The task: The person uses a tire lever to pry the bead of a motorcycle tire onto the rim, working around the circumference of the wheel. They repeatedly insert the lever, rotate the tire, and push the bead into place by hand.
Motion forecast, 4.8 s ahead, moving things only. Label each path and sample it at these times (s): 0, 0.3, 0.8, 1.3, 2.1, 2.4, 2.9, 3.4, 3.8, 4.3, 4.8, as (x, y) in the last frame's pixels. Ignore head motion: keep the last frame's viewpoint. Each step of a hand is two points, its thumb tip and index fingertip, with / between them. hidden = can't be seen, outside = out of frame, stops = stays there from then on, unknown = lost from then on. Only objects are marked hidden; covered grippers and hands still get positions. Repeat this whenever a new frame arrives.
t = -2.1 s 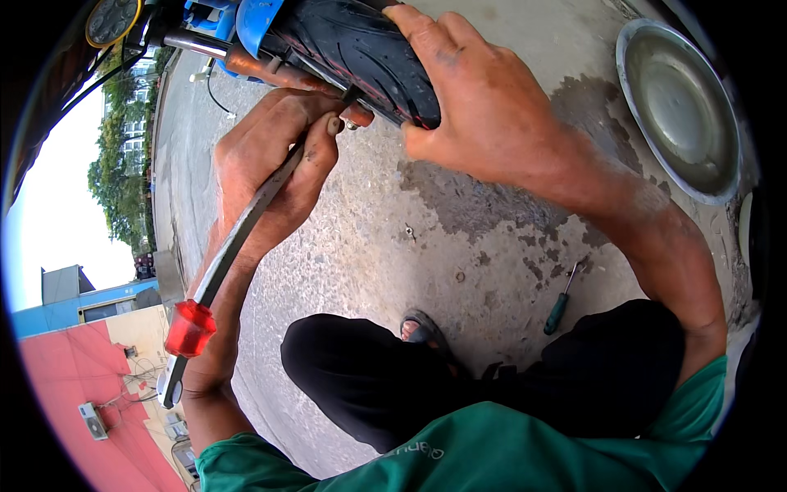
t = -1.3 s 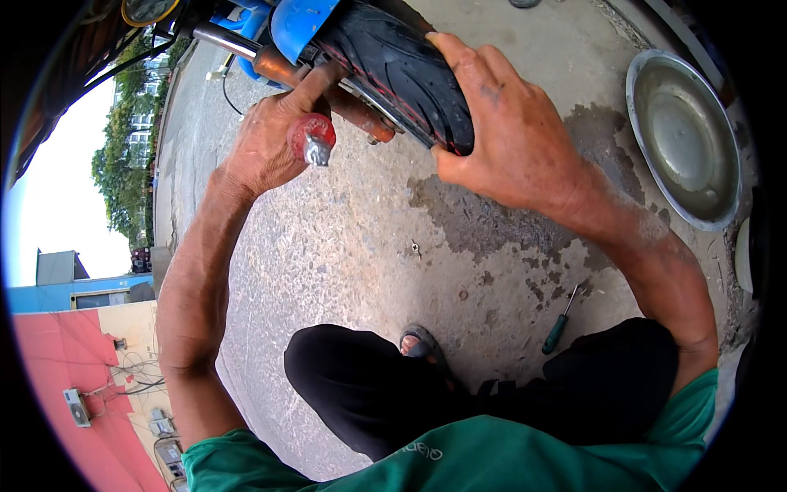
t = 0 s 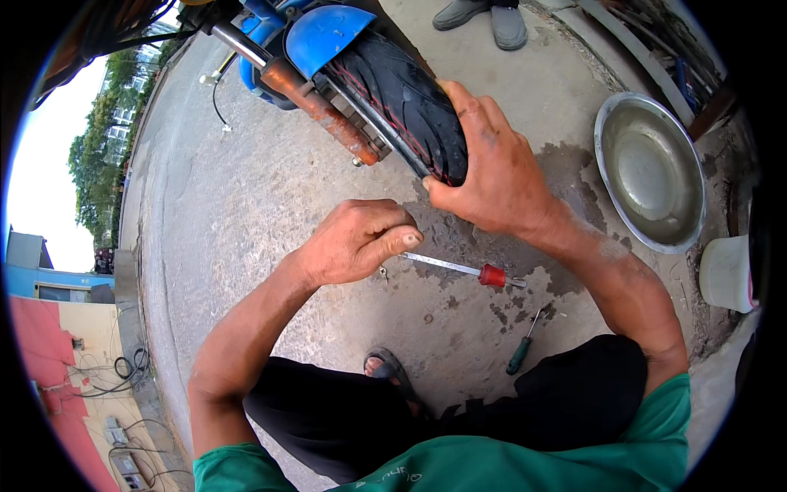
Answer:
metal tire lever with red grip: (455, 267) (455, 267) (455, 267) (475, 248) (521, 222) (503, 232) (490, 219) (426, 177) (453, 199) (445, 187) (462, 213)
motorcycle front wheel with black tire: (396, 108) (400, 112) (407, 118) (421, 125) (415, 121) (422, 118) (419, 117) (399, 104) (411, 116) (416, 108) (427, 122)
left hand: (422, 247)/(402, 237) (436, 206)/(411, 189) (444, 195)/(409, 158) (456, 187)/(414, 154) (433, 172)/(388, 120) (443, 156)/(393, 119) (447, 174)/(398, 119) (418, 155)/(394, 125) (456, 188)/(396, 127) (472, 205)/(407, 142) (474, 219)/(403, 135)
right hand: (439, 175)/(451, 79) (439, 176)/(450, 81) (440, 184)/(461, 84) (507, 252)/(515, 219) (598, 278)/(589, 249) (574, 290)/(557, 233) (538, 272)/(506, 228) (460, 224)/(435, 170) (493, 258)/(471, 203) (487, 242)/(459, 188) (507, 276)/(485, 215)

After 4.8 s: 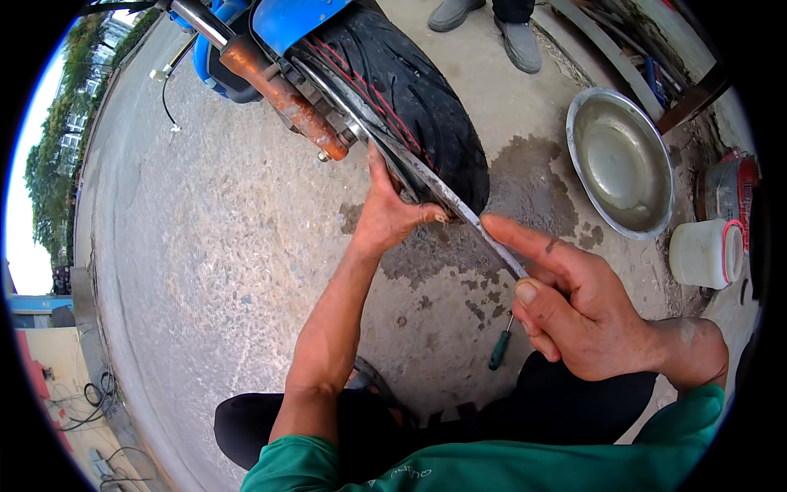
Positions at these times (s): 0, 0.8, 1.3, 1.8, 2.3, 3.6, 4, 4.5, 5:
metal tire lever with red grip: (467, 215) (448, 192) (432, 179) (479, 228) (418, 249) (468, 319) (467, 337) stops
motorcycle front wheel with black tire: (400, 113) (400, 111) (400, 110) (404, 111) (329, 136) (358, 141) (383, 131) stops
left hand: (452, 217)/(371, 128) (448, 206)/(365, 126) (452, 213)/(374, 132) (451, 218)/(376, 127) (408, 203)/(346, 131) (284, 145)/(259, 134) (338, 125)/(239, 110) (373, 145)/(273, 88) (349, 228)/(170, 124)
right hand: (520, 282)/(487, 216) (504, 258)/(472, 190) (476, 239)/(442, 176) (530, 301)/(499, 237) (490, 329)/(454, 235) (490, 333)/(489, 323) (488, 343)/(490, 337) (489, 345)/(488, 340) (488, 351)/(487, 343)

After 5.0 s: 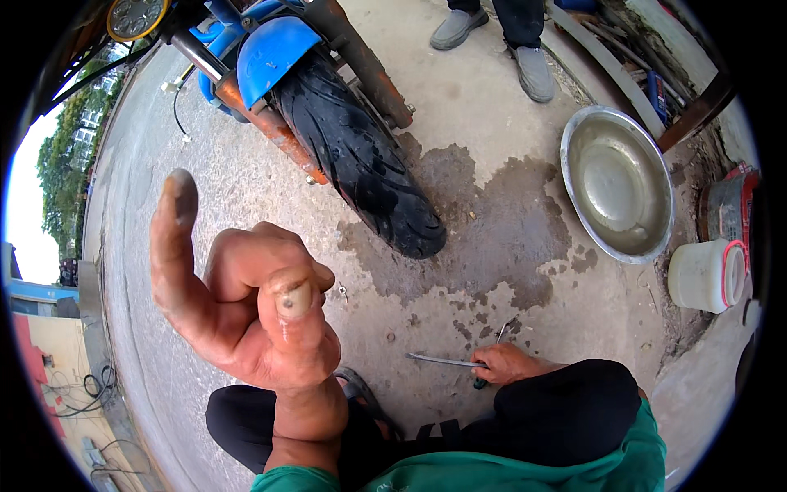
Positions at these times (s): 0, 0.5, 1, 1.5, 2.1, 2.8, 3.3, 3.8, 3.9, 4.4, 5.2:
metal tire lever with red grip: (457, 363) (452, 369) (465, 380) stops
motorcycle front wheel with black tire: (359, 160) (359, 160) (356, 155) (344, 142) (339, 156) (338, 151) (344, 148) (328, 158) (335, 156) (329, 155) (328, 172)
left hand: (278, 267)/(160, 176) (389, 174)/(289, 145) (417, 237)/(321, 188) (390, 178)/(298, 169) (384, 184)/(293, 176) (403, 212)/(314, 191) (408, 206)/(307, 189) (386, 221)/(308, 210) (386, 212)/(312, 209) (362, 202)/(325, 216) (365, 220)/(331, 228)
right hand: (475, 372)/(475, 364) (467, 382)/(465, 369) (398, 176)/(386, 155) (404, 222)/(366, 198) (394, 209)/(362, 197) (369, 146)/(351, 157) (384, 131)/(355, 150) (350, 193)/(325, 181) (353, 199)/(326, 186) (342, 205)/(321, 202) (335, 202)/(322, 209)

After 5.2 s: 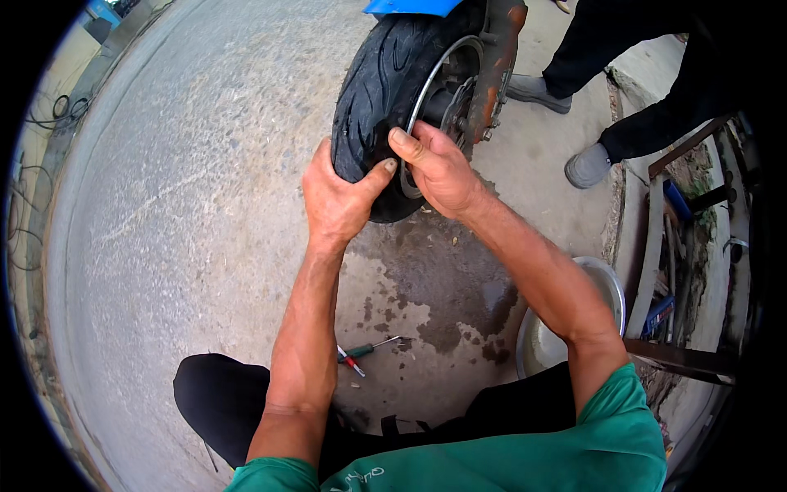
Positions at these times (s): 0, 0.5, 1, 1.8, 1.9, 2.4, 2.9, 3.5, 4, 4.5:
motorcycle front wheel with black tire: (403, 108) (411, 94) (413, 100) (403, 102) (401, 108) (403, 108) (402, 167) (393, 117) (390, 137) (411, 124)
left hand: (392, 164)/(362, 145) (405, 116)/(352, 94) (380, 108)/(347, 96) (388, 132)/(353, 120) (387, 139)/(352, 133) (389, 134)/(349, 126) (405, 146)/(365, 123) (390, 137)/(352, 131) (382, 148)/(347, 135) (401, 153)/(358, 137)
right hand: (388, 132)/(370, 127) (373, 145)/(370, 132) (349, 134)/(367, 140) (368, 155)/(379, 148) (370, 160)/(387, 151) (372, 155)/(387, 139) (373, 158)/(383, 145) (372, 160)/(390, 153) (384, 188)/(396, 161) (339, 349)/(346, 333)

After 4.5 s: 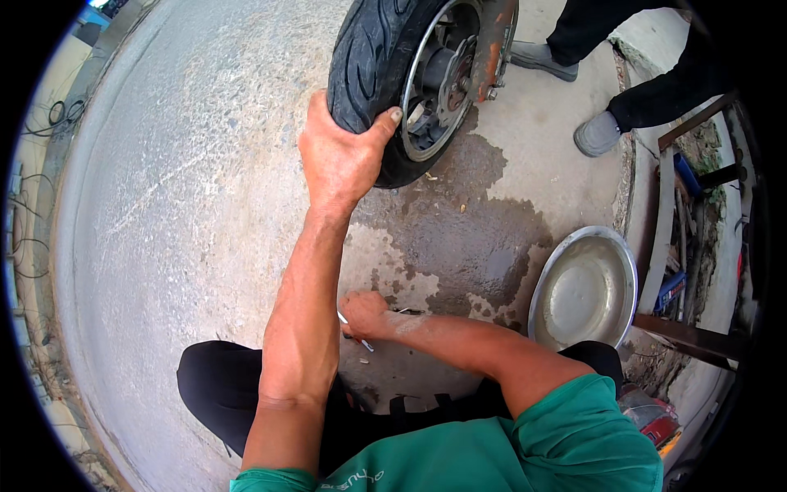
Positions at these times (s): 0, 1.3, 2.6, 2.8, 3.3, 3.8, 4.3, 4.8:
metal tire lever with red grip: (346, 322) (363, 184) (369, 204) (363, 190) (506, 167) (428, 202) (392, 198) (410, 191)
motorcycle front wheel with black tire: (403, 84) (408, 67) (410, 72) (407, 70) (412, 76) (430, 64) (413, 68) (410, 71)
left hand: (395, 114)/(348, 101) (384, 115)/(341, 91) (395, 139)/(348, 109) (398, 143)/(349, 116) (401, 150)/(351, 115) (411, 117)/(358, 58) (394, 135)/(348, 91) (401, 153)/(357, 100)
right hand: (344, 326)/(350, 308) (334, 256)/(375, 210) (342, 274)/(380, 222) (339, 252)/(382, 204) (526, 239)/(506, 200) (415, 271)/(432, 221) (369, 276)/(397, 222) (396, 265)/(423, 209)

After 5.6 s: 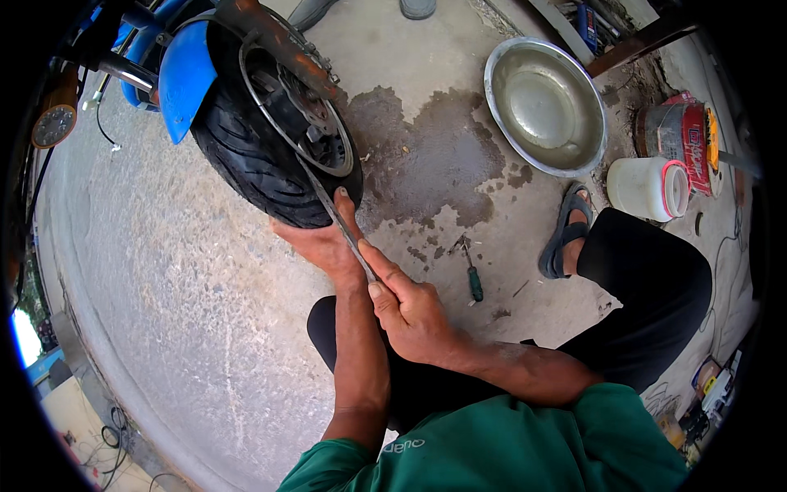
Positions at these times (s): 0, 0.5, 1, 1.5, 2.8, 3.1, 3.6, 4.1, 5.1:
metal tire lever with red grip: (348, 237) (312, 245) (319, 258) (330, 252) (362, 254) (302, 281) (406, 186) (423, 249) (281, 262)
left hand: (342, 191)/(280, 202) (337, 192)/(280, 212) (338, 191)/(281, 196) (286, 143)/(221, 154) (312, 175)/(259, 187) (306, 172)/(254, 184) (314, 176)/(257, 185) (303, 178)/(248, 189) (287, 305)/(267, 238)
right hand: (373, 283)/(367, 235) (320, 310)/(327, 245) (315, 300)/(325, 238) (330, 290)/(338, 231) (360, 277)/(358, 222) (291, 311)/(302, 244) (412, 208)/(383, 182) (446, 272)/(408, 224) (278, 297)/(294, 221)

